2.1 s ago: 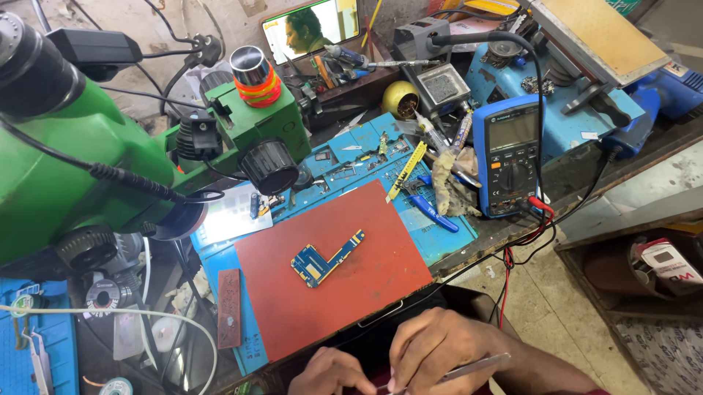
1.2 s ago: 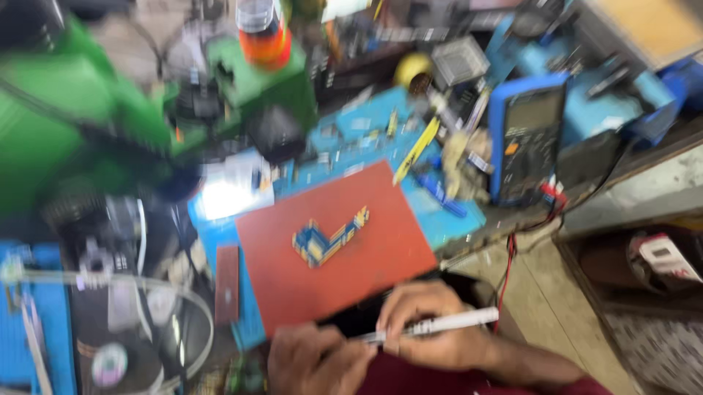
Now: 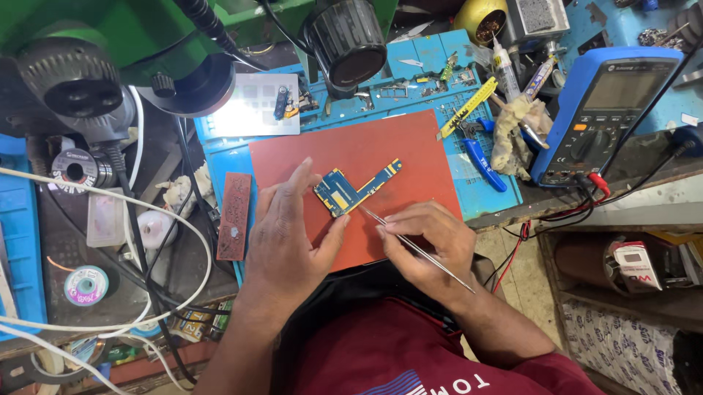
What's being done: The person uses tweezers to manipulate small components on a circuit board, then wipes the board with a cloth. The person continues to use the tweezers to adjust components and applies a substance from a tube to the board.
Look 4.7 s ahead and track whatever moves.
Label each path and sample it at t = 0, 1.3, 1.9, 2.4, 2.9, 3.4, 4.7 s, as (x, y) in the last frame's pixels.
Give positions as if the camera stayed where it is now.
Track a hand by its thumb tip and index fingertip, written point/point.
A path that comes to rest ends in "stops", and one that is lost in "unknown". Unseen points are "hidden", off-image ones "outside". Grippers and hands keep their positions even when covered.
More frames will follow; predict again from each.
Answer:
blue L-shaped circuit board: (348, 193) (347, 191) (348, 192) (349, 185) (349, 195) (354, 207) (351, 207)
straight metal tweezers: (420, 250) (415, 244) (421, 242) (416, 243) (438, 219) (436, 221) (428, 259)
left hand: (344, 222)/(307, 160) (343, 216)/(311, 158) (348, 217)/(317, 159) (346, 216)/(319, 157) (350, 210)/(324, 140) (335, 221)/(343, 145) (333, 220)/(341, 149)
right hand: (382, 230)/(391, 224) (384, 223)/(385, 215) (386, 221)/(393, 213) (378, 230)/(385, 222) (392, 207)/(396, 198) (395, 218)/(392, 209) (382, 241)/(386, 235)

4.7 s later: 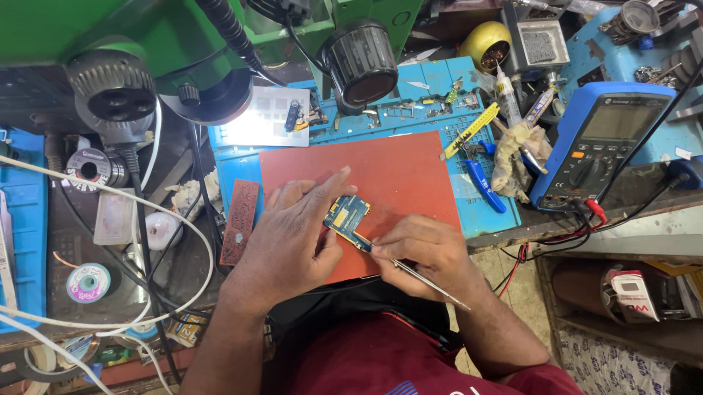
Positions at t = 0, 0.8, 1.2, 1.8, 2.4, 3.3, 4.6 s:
straight metal tweezers: (422, 279) (423, 266) (419, 275) (420, 259) (417, 271) (425, 256) (428, 245)
right hand: (377, 258)/(381, 253) (384, 243)/(388, 239) (376, 257)/(380, 254) (384, 238)/(383, 228) (375, 256)/(377, 249) (384, 237)/(383, 226) (385, 241)/(386, 234)

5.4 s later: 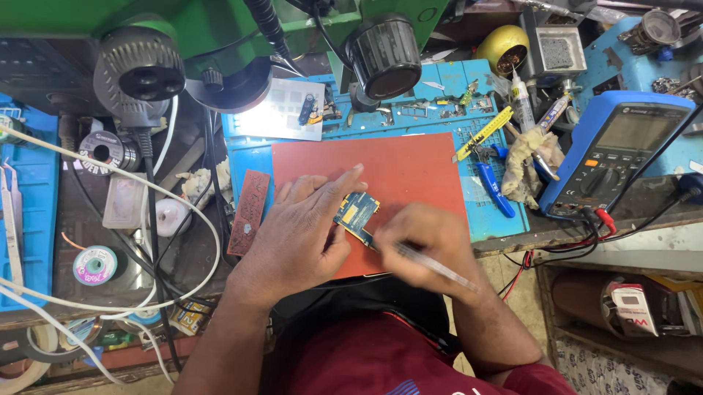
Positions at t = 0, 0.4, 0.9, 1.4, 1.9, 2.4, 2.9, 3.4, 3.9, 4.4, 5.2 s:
right hand: (383, 248)/(385, 242) (389, 225)/(388, 216) (381, 238)/(383, 229) (381, 236)/(379, 226) (382, 232)/(377, 221) (379, 240)/(377, 230) (378, 239)/(378, 230) (378, 236)/(379, 227) (374, 246)/(374, 236) stops

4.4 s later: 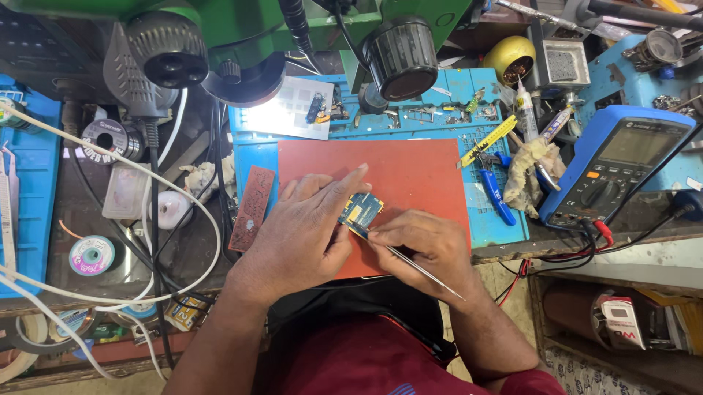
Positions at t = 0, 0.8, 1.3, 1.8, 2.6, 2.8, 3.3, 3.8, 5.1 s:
blue L-shaped circuit board: (361, 215) (360, 214) (361, 215) (361, 219) (363, 220) (365, 220) (372, 227) (369, 222) (369, 220)
straight metal tweezers: (417, 269) (419, 264) (418, 263) (429, 252) (431, 254) (428, 256) (431, 251) (430, 261) (433, 256)
right hand: (377, 246)/(376, 237) (377, 245)/(376, 236) (377, 247)/(375, 236) (392, 230)/(386, 216) (385, 238)/(380, 227) (384, 245)/(378, 233) (395, 234)/(390, 224) (386, 248)/(382, 237) (392, 243)/(386, 228)

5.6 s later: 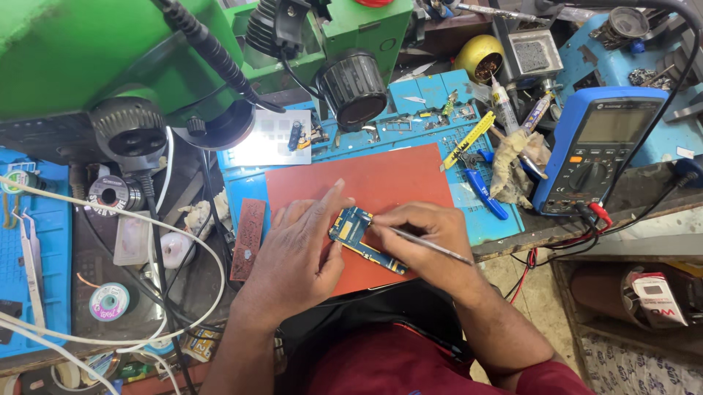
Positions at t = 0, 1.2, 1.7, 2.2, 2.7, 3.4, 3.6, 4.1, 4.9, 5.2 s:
left hand: (333, 250)/(335, 181) (353, 252)/(333, 176) (357, 252)/(336, 169) (356, 252)/(332, 169) (356, 251)/(333, 170) (356, 255)/(333, 172) stops

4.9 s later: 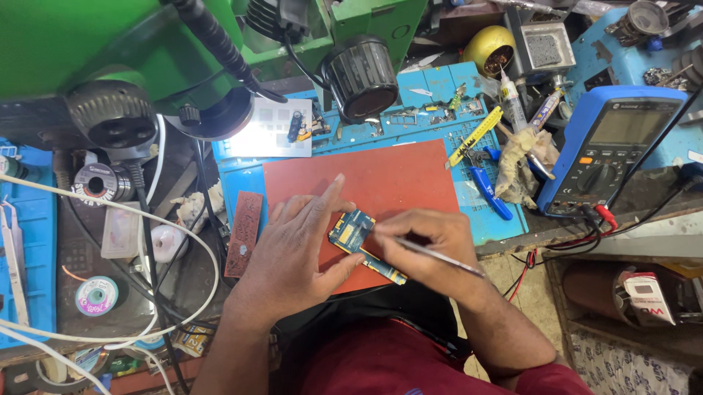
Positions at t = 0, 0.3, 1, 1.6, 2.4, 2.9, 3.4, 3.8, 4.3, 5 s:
blue L-shaped circuit board: (355, 237) (355, 237) (355, 239) (355, 238) (355, 237) (356, 237) (356, 238) (356, 237) (356, 239) (357, 270)
straight metal tweezers: (429, 252) (430, 246) (431, 252) (428, 256) (428, 253) (427, 256) (429, 248) (432, 245) (428, 253) (422, 274)
left hand: (361, 263)/(337, 176) (360, 264)/(336, 177) (361, 265)/(337, 178) (361, 266)/(337, 178) (362, 263)/(338, 177) (361, 263)/(338, 177) (360, 264)/(338, 178) (360, 264)/(338, 177) (360, 265)/(338, 178) (354, 290)/(338, 205)
right hand: (384, 242)/(378, 230) (388, 233)/(382, 222) (385, 240)/(380, 228) (382, 241)/(378, 229) (382, 239)/(380, 227) (381, 244)/(377, 229) (386, 235)/(379, 223) (388, 232)/(383, 221) (384, 241)/(380, 229) (384, 265)/(374, 255)

